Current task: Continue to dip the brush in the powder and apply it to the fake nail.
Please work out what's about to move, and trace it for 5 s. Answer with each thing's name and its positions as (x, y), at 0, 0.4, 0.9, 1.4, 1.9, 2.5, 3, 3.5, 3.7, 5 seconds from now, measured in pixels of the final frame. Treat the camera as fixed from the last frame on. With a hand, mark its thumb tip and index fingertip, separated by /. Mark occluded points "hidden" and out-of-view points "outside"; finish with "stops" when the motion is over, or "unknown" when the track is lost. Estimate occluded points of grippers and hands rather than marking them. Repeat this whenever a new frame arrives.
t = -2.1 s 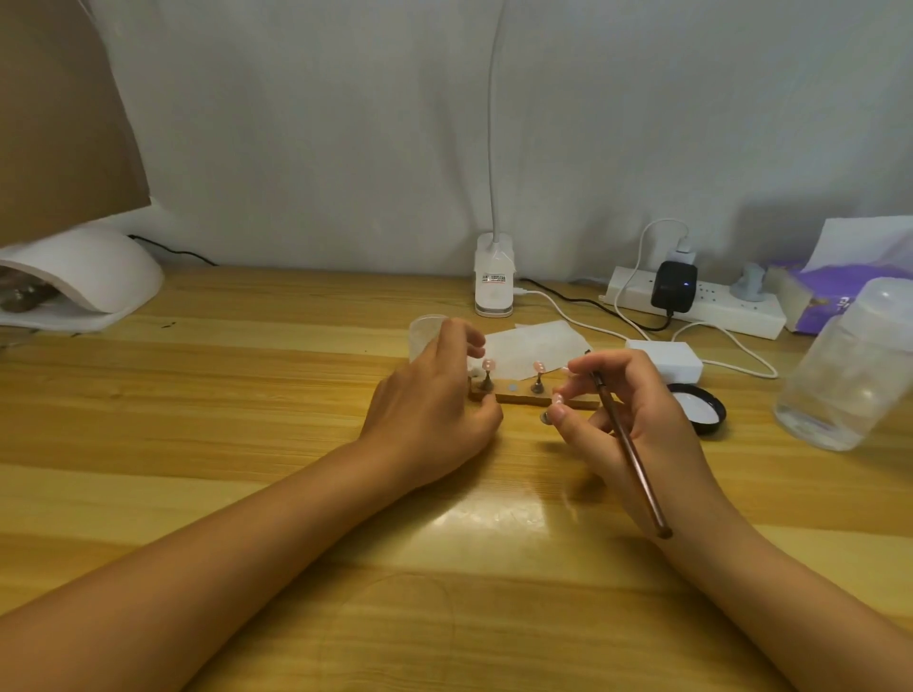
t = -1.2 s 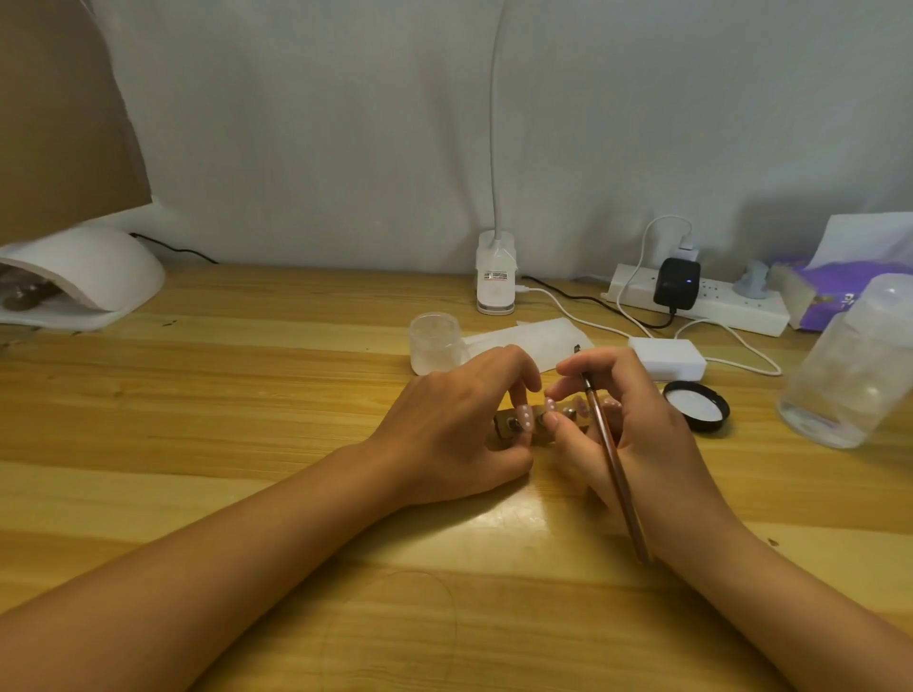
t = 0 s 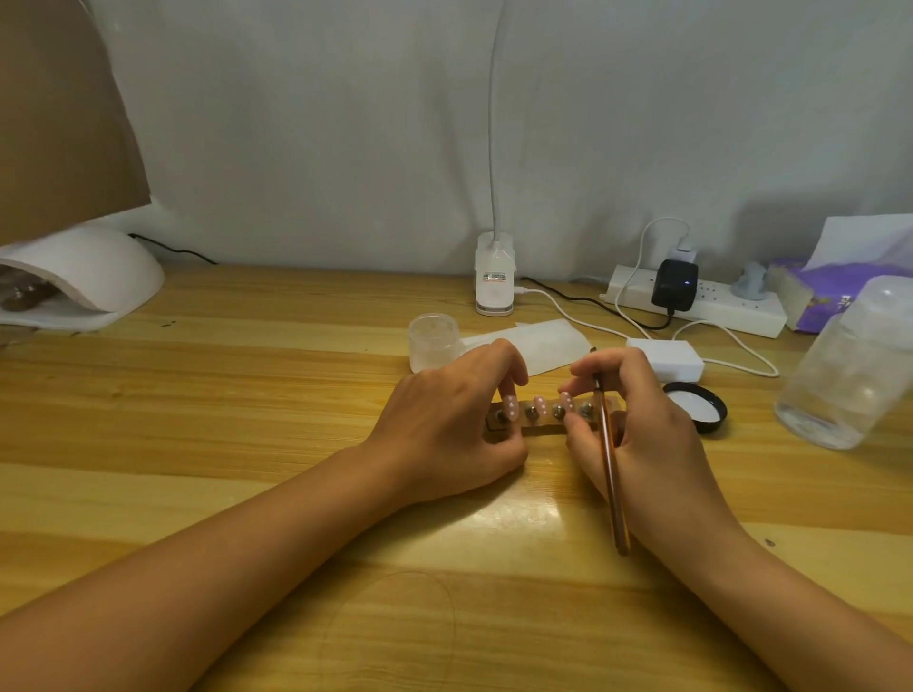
rose-gold nail brush: (609, 457) (610, 458) (599, 474) (597, 473) (590, 469) (652, 448) (634, 410) (623, 408) (640, 438) (691, 428)
wooden nail holder bar: (548, 415) (547, 414) (535, 408) (531, 395) (549, 396) stops
small frosted jar: (434, 342) (434, 342) (434, 342) (434, 342) (436, 341) (501, 367) (523, 392) (522, 392) (520, 389) (407, 346)
pink fake nail on metal stand: (508, 411) (504, 407) (497, 395) (492, 372) stops
pink fake nail on metal stand: (535, 410) (534, 408) (524, 394) (518, 370) stops
pink fake nail on metal stand: (562, 407) (561, 405) (547, 405) (543, 425) (543, 427) (545, 435) (545, 435) (545, 435) (545, 435) (543, 424)
pink fake nail on metal stand: (588, 408) (588, 410) (577, 400) (574, 388) (572, 376) stops
left hand: (523, 429)/(525, 384) (524, 428)/(516, 368) (517, 411)/(505, 351) (508, 389)/(492, 322) (460, 353)/(413, 291) (521, 394)/(481, 310) (544, 427)/(516, 330) (540, 431)/(517, 330) (543, 426)/(513, 328) (555, 438)/(535, 422)
right hand: (560, 415)/(573, 369) (556, 413)/(570, 370) (539, 418)/(554, 375) (537, 427)/(548, 385) (535, 430)/(544, 386) (588, 377)/(614, 366) (552, 404)/(564, 383) (549, 402)/(556, 387) (555, 408)/(580, 387) (579, 374)/(582, 386)

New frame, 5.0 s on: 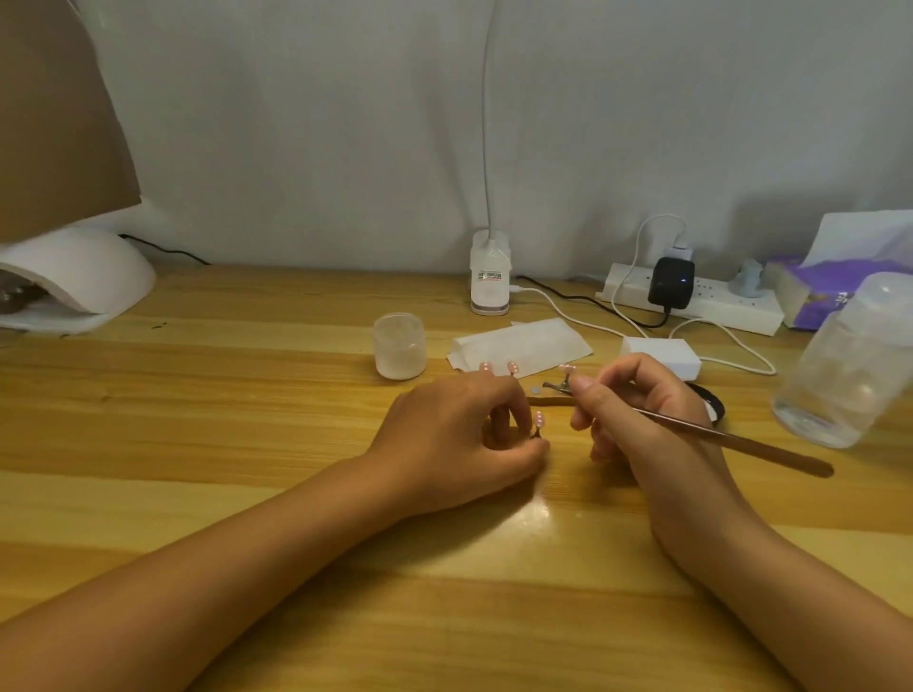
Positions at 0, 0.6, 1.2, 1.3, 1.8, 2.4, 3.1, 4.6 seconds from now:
right hand: (574, 374)/(578, 386) (570, 387)/(583, 399) (552, 408)/(569, 419) (556, 417)/(573, 422) (551, 405)/(570, 414) (579, 382)/(598, 410) (577, 384)/(593, 413) (578, 373)/(593, 405)

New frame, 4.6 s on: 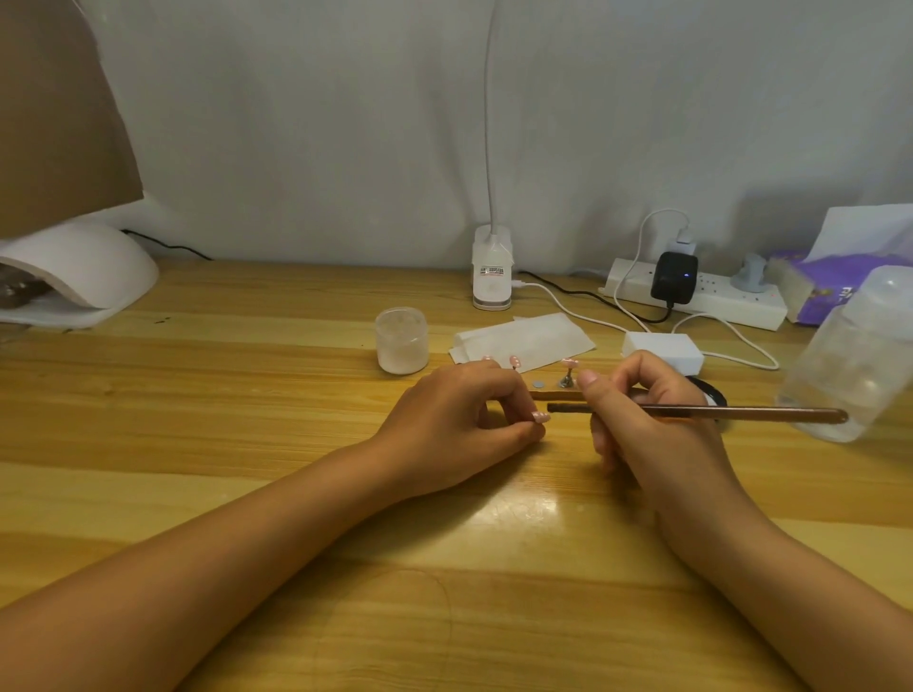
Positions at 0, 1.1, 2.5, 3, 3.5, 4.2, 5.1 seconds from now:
rose-gold nail brush: (696, 412) (685, 423) (691, 423) (680, 425) stops
right hand: (580, 367)/(595, 399) (563, 404)/(582, 413) (574, 388)/(591, 405) (567, 387)/(586, 405) (563, 398)/(585, 413) (564, 392)/(583, 409) (569, 387)/(587, 408)

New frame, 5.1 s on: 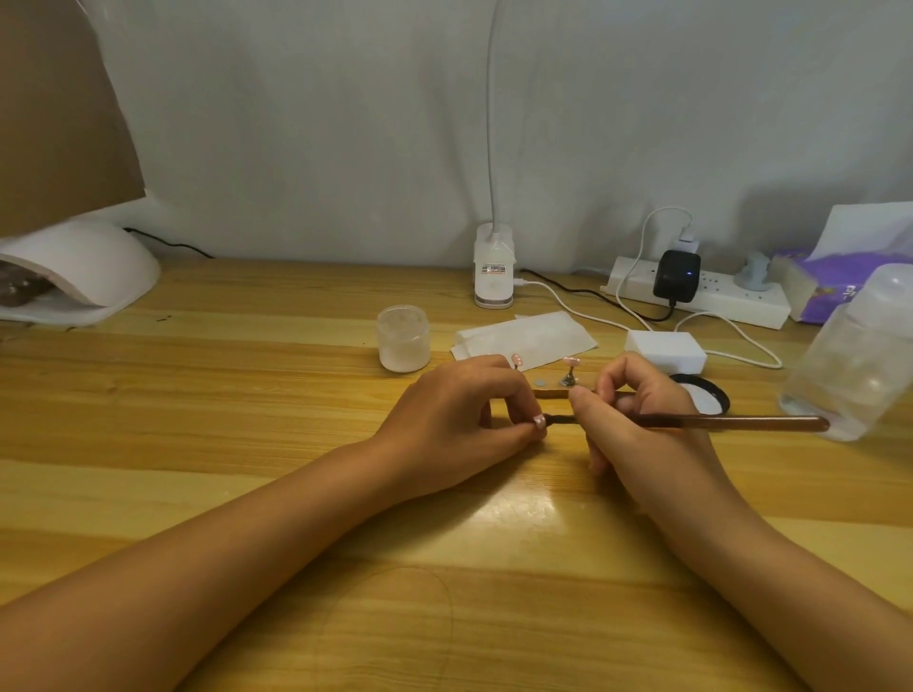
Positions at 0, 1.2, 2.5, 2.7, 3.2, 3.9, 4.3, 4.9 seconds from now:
rose-gold nail brush: (685, 421) (694, 422) (638, 427) (631, 431) (632, 431) (648, 420) (636, 425) (628, 431)
pink fake nail on metal stand: hidden hidden hidden hidden hidden (488, 370) (488, 370) (503, 399)
pink fake nail on metal stand: (516, 361) (516, 361) (516, 361) (516, 361) (516, 361) (516, 361) (516, 370) (529, 392)
pink fake nail on metal stand: (539, 421) (541, 413) (552, 382) (552, 385) (548, 385) (567, 371) (564, 383) (559, 389)
left hand: (544, 429)/(544, 423) (544, 418)/(539, 418) (537, 394)/(555, 380) (539, 395)/(557, 381) (541, 394)/(559, 388) (517, 384)/(516, 328) (515, 397)/(506, 346) (521, 415)/(529, 375)
right hand: (571, 385)/(589, 406) (578, 373)/(596, 396) (557, 399)/(556, 370) (543, 403)/(547, 371) (536, 399)/(549, 373) (563, 380)/(571, 353) (563, 391)/(565, 365) (558, 400)/(562, 370)

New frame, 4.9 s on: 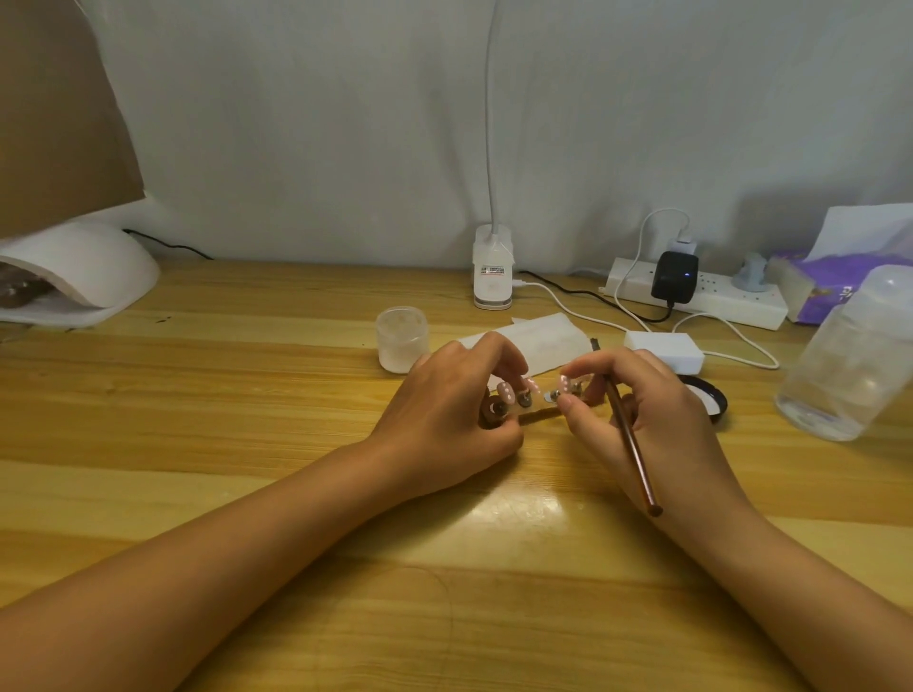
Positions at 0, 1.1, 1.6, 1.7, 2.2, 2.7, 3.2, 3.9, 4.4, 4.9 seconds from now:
rose-gold nail brush: (626, 431) (629, 424) (633, 429) (631, 432) (623, 453) (629, 429) (627, 416) (687, 403) (677, 425) (689, 425)
pink fake nail on metal stand: (502, 399) (495, 396) (484, 379) (483, 368) (483, 368) (483, 368) (483, 368) hidden hidden hidden
pink fake nail on metal stand: (528, 392) (522, 395) (511, 379) (510, 365) stops
pink fake nail on metal stand: (558, 390) (546, 393) (534, 377) stops
pink fake nail on metal stand: (578, 387) (576, 393) (572, 399) (566, 400) (552, 412) (541, 421) (538, 422) (541, 408) stops
left hand: (520, 415)/(527, 376) (516, 413)/(523, 378) (502, 392)/(505, 355) (499, 383)/(501, 338) (550, 431)/(543, 413) (542, 437)/(543, 423) (543, 433)/(542, 420) (540, 419)/(546, 414) stops
right hand: (557, 401)/(560, 370) (576, 395)/(580, 370) (566, 398)/(576, 378) (559, 402)/(568, 382) (536, 417)/(551, 397) (555, 394)/(575, 369) (576, 371)/(583, 350) (597, 351)/(584, 372) (559, 395)/(574, 398) (566, 398)/(578, 396)

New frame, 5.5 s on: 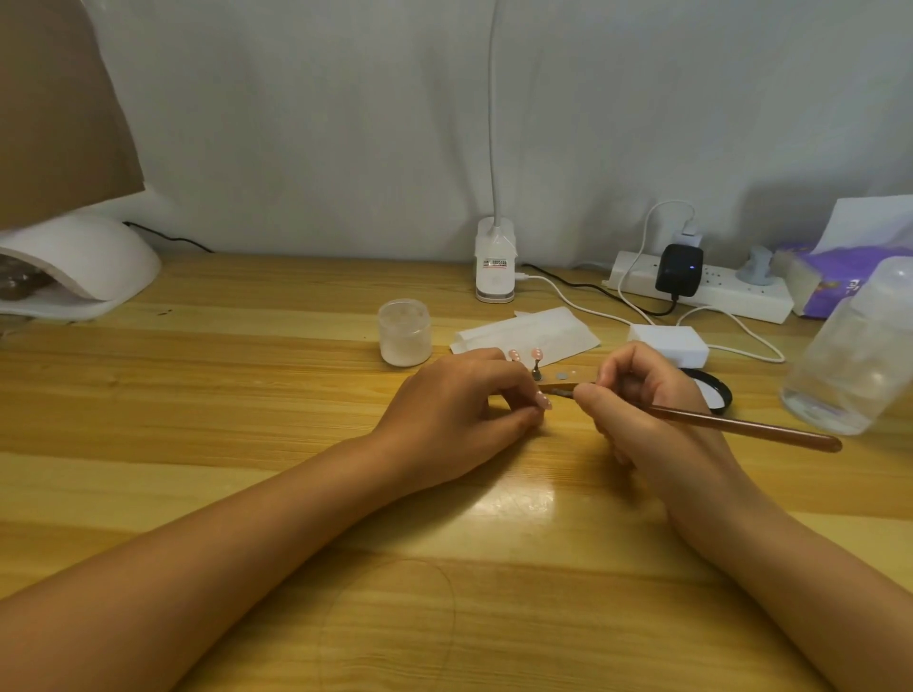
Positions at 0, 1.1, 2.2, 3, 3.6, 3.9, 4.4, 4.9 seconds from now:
left hand: (539, 415)/(548, 407) (532, 409)/(541, 404) (535, 417)/(531, 412) (541, 415)/(528, 406) (543, 414)/(533, 407) stops
right hand: (568, 387)/(584, 386) (568, 392)/(584, 398) (554, 406)/(571, 407) (571, 374)/(588, 393) (584, 366)/(595, 386) (572, 368)/(586, 392) (577, 364)/(588, 388) (580, 372)/(591, 392)

